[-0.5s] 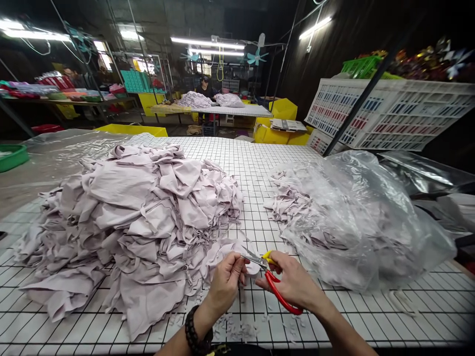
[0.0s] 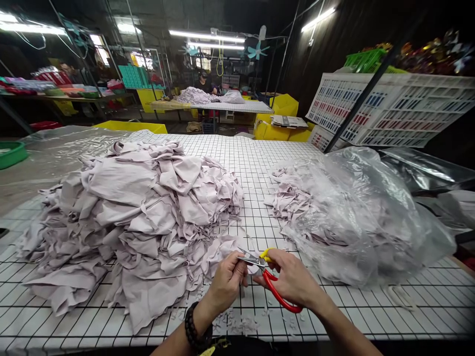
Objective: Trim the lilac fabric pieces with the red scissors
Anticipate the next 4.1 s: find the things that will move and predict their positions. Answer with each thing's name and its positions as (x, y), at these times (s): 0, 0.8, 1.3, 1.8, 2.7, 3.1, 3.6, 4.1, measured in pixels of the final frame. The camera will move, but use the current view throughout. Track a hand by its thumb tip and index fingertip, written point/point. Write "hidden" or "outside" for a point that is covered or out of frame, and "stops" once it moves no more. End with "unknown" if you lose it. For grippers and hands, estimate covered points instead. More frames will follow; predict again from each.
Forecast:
red and yellow scissors: (269, 271) (279, 269) (277, 216) (269, 226) (236, 309) (239, 311) (278, 231) (282, 240)
lilac fabric piece: (237, 256) (244, 261) (203, 189) hidden hidden hidden hidden hidden
lilac fabric piece: hidden hidden hidden hidden (265, 220) (267, 217) (262, 237) (263, 265)
left hand: (246, 261)/(250, 267) (250, 262)/(251, 264) (204, 193)/(202, 189) (244, 215)/(243, 218) (252, 257)/(246, 247) (250, 250)/(253, 252) (275, 254)/(279, 263) (255, 242)/(261, 247)
right hand: (261, 276)/(273, 271) (267, 272)/(283, 273) (281, 218)/(280, 216) (274, 227)/(271, 224) (250, 317)/(245, 310) (249, 325)/(248, 318) (273, 232)/(272, 227) (271, 244)/(277, 243)

